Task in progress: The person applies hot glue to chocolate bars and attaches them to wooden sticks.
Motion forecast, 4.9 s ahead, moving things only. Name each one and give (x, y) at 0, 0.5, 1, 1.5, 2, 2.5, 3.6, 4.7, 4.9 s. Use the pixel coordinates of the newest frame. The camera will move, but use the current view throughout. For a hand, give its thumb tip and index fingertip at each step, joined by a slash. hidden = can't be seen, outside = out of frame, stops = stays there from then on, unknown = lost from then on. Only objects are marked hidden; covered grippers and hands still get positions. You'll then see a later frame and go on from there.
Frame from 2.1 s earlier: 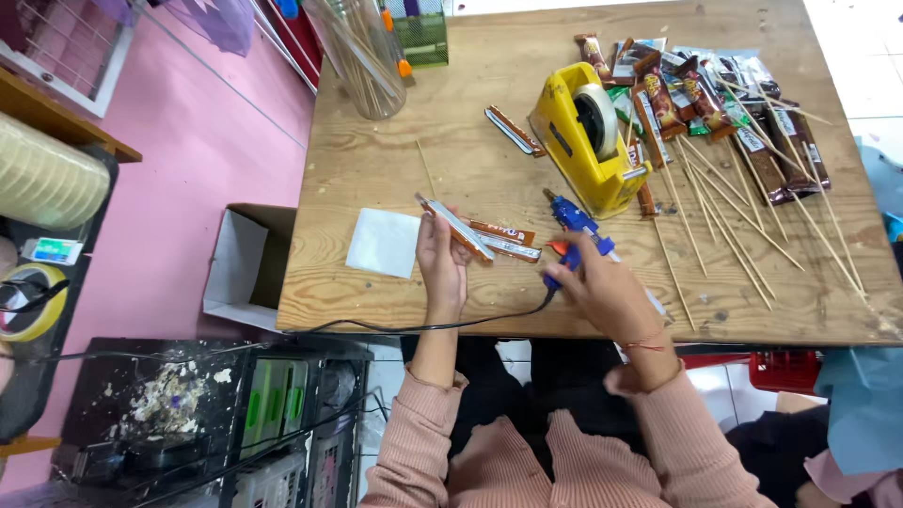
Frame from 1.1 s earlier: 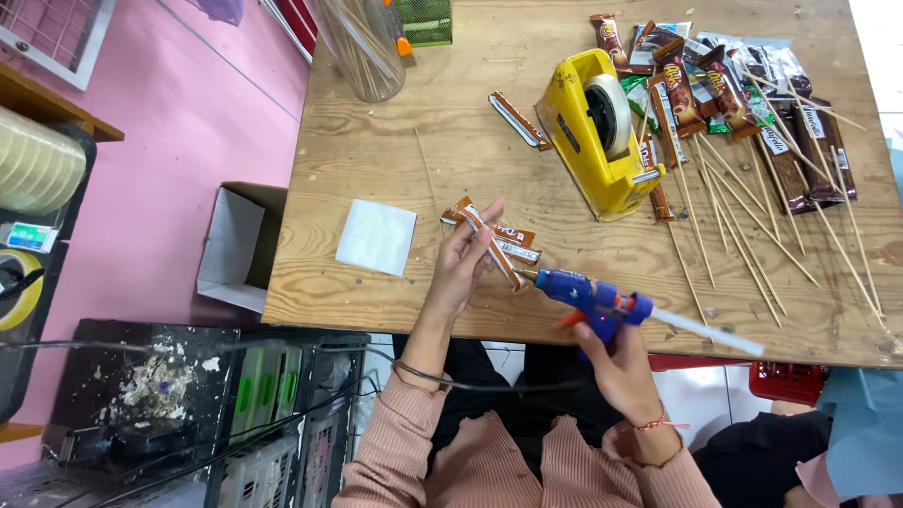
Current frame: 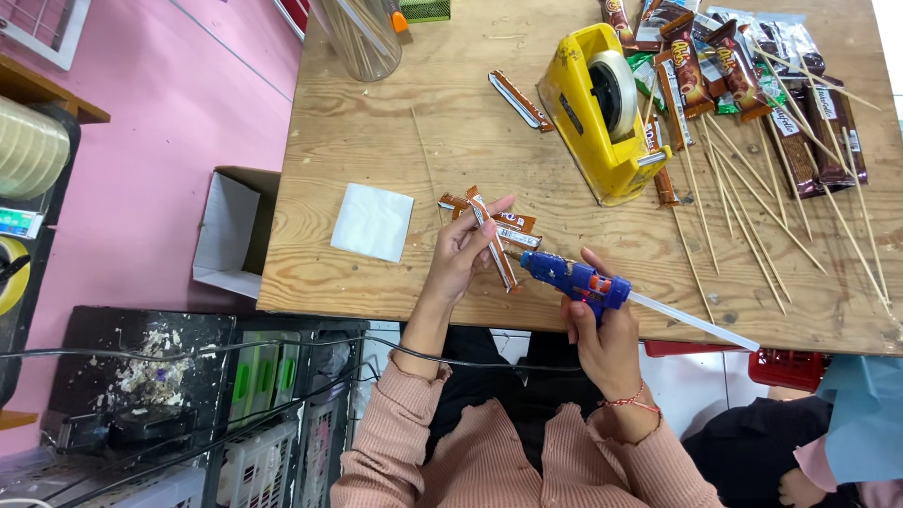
blue hot glue gun: (580, 282) (580, 293) (568, 299) (600, 239) (589, 226) stops
thin orange-brown chocolate bar: (492, 240) (484, 235) (485, 239) (419, 201) (432, 206) (439, 207) (477, 216) stops
wooden skewer: (770, 217) (770, 217) (770, 217) (770, 217) (770, 217) (765, 208) (555, 252) stops
left hand: (493, 222)/(504, 200) (483, 216)/(493, 191) (490, 222)/(504, 196) (399, 203)/(395, 177) (411, 206)/(414, 171) (422, 204)/(425, 171) (452, 202)/(462, 171) (456, 203)/(466, 172) (457, 204)/(469, 176)
right hand: (579, 300)/(589, 256) (579, 309)/(587, 265) (569, 321)/(577, 281) (608, 261)/(601, 264) (683, 300)/(660, 339) (781, 266)/(804, 264) (602, 273)/(570, 260) (599, 267)/(565, 256) (596, 268)/(564, 255)

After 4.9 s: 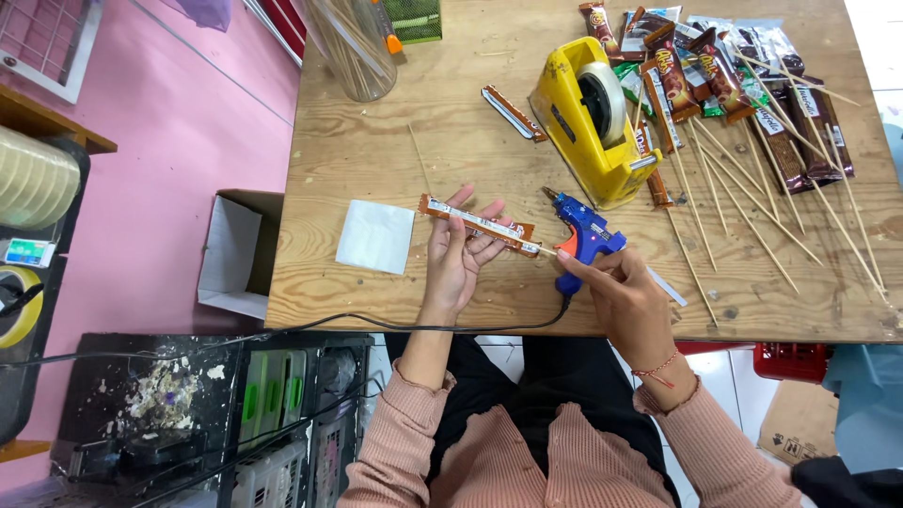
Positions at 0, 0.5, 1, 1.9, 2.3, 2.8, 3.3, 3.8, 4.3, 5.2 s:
thin orange-brown chocolate bar: (478, 226) (478, 227) (464, 219) (460, 221) (461, 217) (466, 219) (460, 225) (462, 226) (476, 232) (466, 225)
wooden skewer: (550, 253) (551, 252) (572, 243) (578, 235) (579, 211) (589, 201) (591, 209) (591, 216) (581, 234) (565, 241)
left hand: (456, 216)/(467, 189) (479, 224)/(471, 199) (471, 220)/(465, 209) (467, 221)/(457, 212) (467, 221)/(458, 210) (476, 219)/(466, 209) (481, 221)/(470, 211) (486, 225)/(475, 217) (503, 233)/(492, 223) (482, 224)/(475, 215)
right hand: (594, 272)/(562, 260) (595, 275)/(564, 262) (648, 129)/(645, 132) (644, 178)/(628, 157) (692, 180)/(748, 112) (512, 232)/(508, 225) (497, 211)/(495, 205) (502, 211)/(499, 208) (513, 202)/(514, 218) (491, 232)/(498, 222)

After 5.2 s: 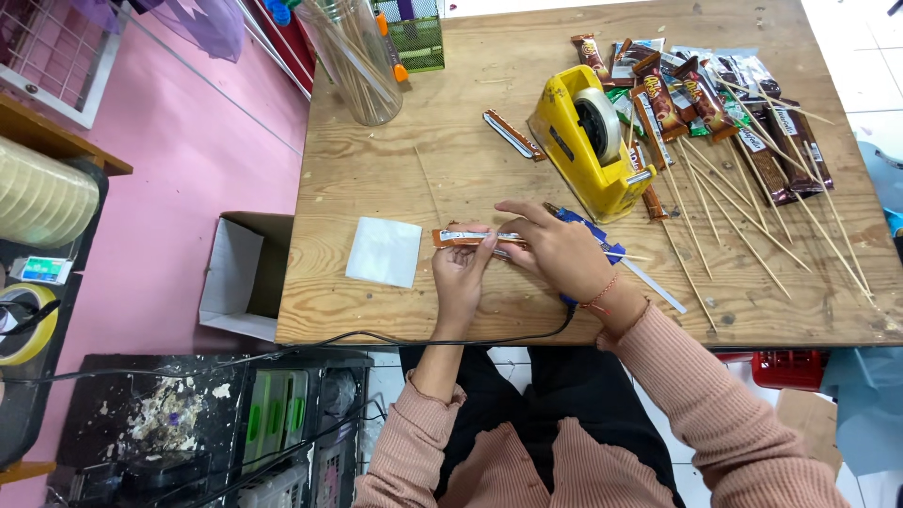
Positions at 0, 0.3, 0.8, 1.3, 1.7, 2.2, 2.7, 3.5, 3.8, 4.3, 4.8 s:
wooden skewer: (571, 250) (567, 250) (569, 223) (557, 279) (550, 287) (548, 270) (572, 249) (577, 234) (577, 239) (593, 229) (595, 229)
left hand: (491, 236)/(483, 229) (486, 232)/(476, 226) (474, 225)/(461, 235) (473, 231)/(463, 222) (475, 233)/(470, 223) (466, 228)/(457, 220) (459, 227)/(453, 225) (484, 237)/(477, 229) stops
right hand: (500, 244)/(505, 234) (494, 247)/(499, 236) (501, 260)/(503, 193) (623, 149)/(626, 140) (616, 156)/(629, 132) (643, 192)/(634, 144) (634, 196)/(623, 173) (608, 240)/(623, 228) (609, 245)/(617, 218) (522, 254)/(520, 244) (516, 234)/(514, 230)

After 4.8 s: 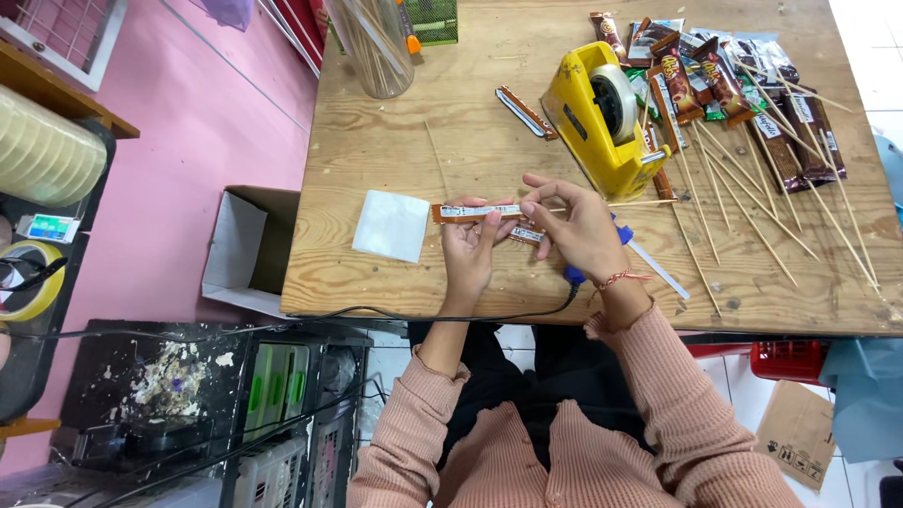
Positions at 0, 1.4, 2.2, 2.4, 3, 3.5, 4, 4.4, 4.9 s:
blue hot glue gun: (578, 268) (578, 268) (578, 268) (578, 268) (578, 268) (578, 268) (578, 268) (598, 228) (607, 234)
thin orange-brown chocolate bar: (480, 213) (482, 216) (481, 217) (469, 214) (455, 199) (739, 69) (717, 97) stops
wooden skewer: (607, 205) (601, 226) (579, 225) (548, 215) (551, 231) (743, 179) (764, 179) stops
left hand: (494, 212)/(480, 202) (482, 209)/(471, 207) (480, 204)/(466, 211) (473, 202)/(457, 207) (482, 203)/(454, 195) (425, 201)/(435, 197) (522, 218)/(510, 205) (501, 227)/(508, 194) (500, 240)/(496, 231)
right hand: (527, 207)/(524, 204) (513, 231)/(517, 215) (513, 225)/(504, 208) (537, 225)/(525, 201) (588, 246)/(587, 244) (730, 239)/(717, 241) (647, 264)/(641, 245) (575, 269)/(584, 258) (612, 281)/(648, 266)

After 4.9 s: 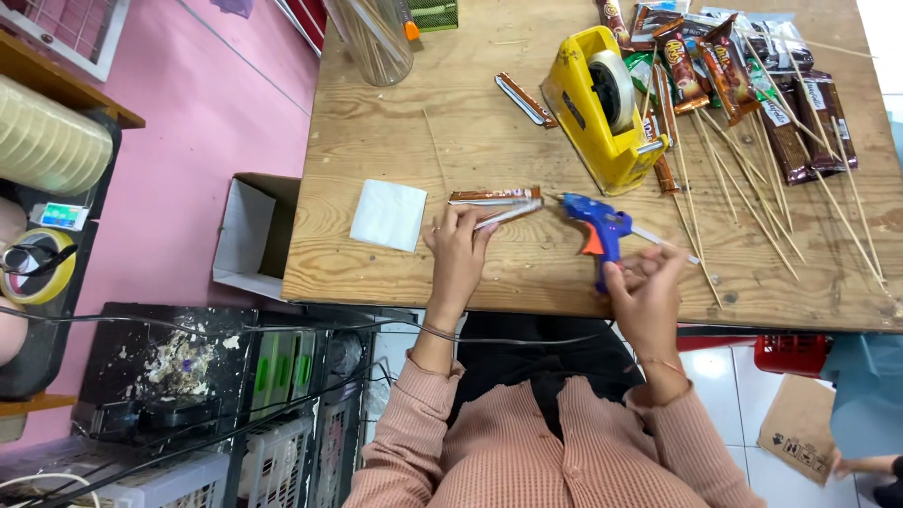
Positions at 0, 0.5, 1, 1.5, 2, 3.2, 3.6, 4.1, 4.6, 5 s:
blue hot glue gun: (601, 222) (653, 257) (590, 270) (555, 268) (553, 267) (550, 282) (550, 281) (603, 235) (583, 235) (583, 235)
thin orange-brown chocolate bar: (505, 214) (484, 197) (477, 241) (478, 243) (478, 244) (470, 237) (470, 235) (446, 218) (453, 220) (457, 218)
left hand: (496, 226)/(492, 216) (459, 221)/(462, 218) (469, 226)/(454, 187) (476, 230)/(463, 192) (477, 230)/(462, 191) (466, 224)/(450, 187) (464, 226)/(448, 187) (425, 213)/(401, 193) (435, 219)/(428, 197) (437, 218)/(432, 195)
right hand: (607, 269)/(645, 254) (630, 302)/(623, 267) (586, 291)/(589, 309) (554, 285)/(566, 292) (552, 284)/(558, 293) (548, 299)/(563, 305) (547, 302)/(565, 301) (610, 245)/(576, 245) (743, 229)/(738, 233) (761, 217)/(784, 224)

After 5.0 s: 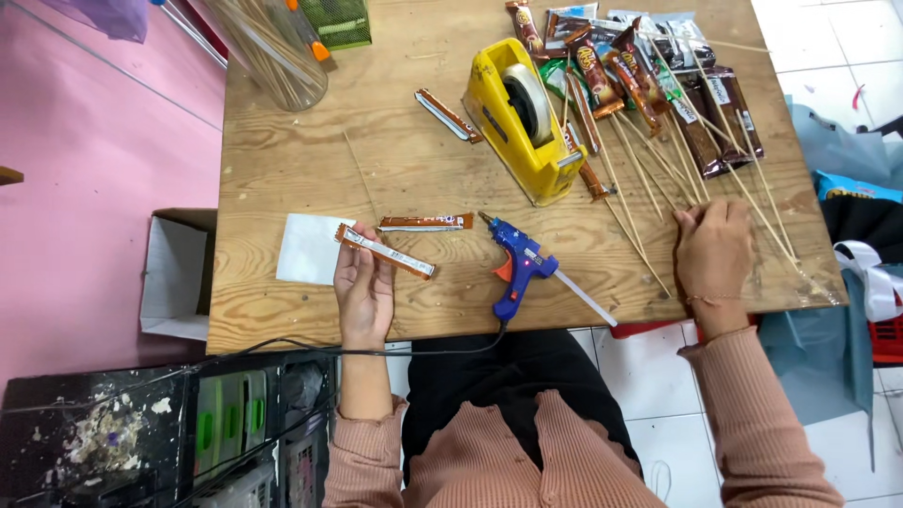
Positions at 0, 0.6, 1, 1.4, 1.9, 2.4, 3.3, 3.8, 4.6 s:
wooden skewer: (670, 198) (590, 234) (536, 257) (472, 286) (469, 282) (469, 286) (463, 281) (468, 281) (487, 283)
left hand: (366, 253)/(359, 228) (362, 246)/(354, 224) (372, 247)/(370, 225) (380, 252)/(375, 226) (378, 251)/(377, 225) (378, 253)/(376, 228) (376, 252)/(371, 226) (387, 253)/(378, 228) (397, 256)/(373, 233)
right hand: (681, 213)/(701, 218) (860, 270)/(864, 272) (636, 264)/(634, 250) (508, 305)/(504, 297) (501, 296)/(498, 293) (505, 299)/(498, 293) (499, 296)/(495, 292) (501, 291)/(496, 288) (595, 140)/(583, 142)

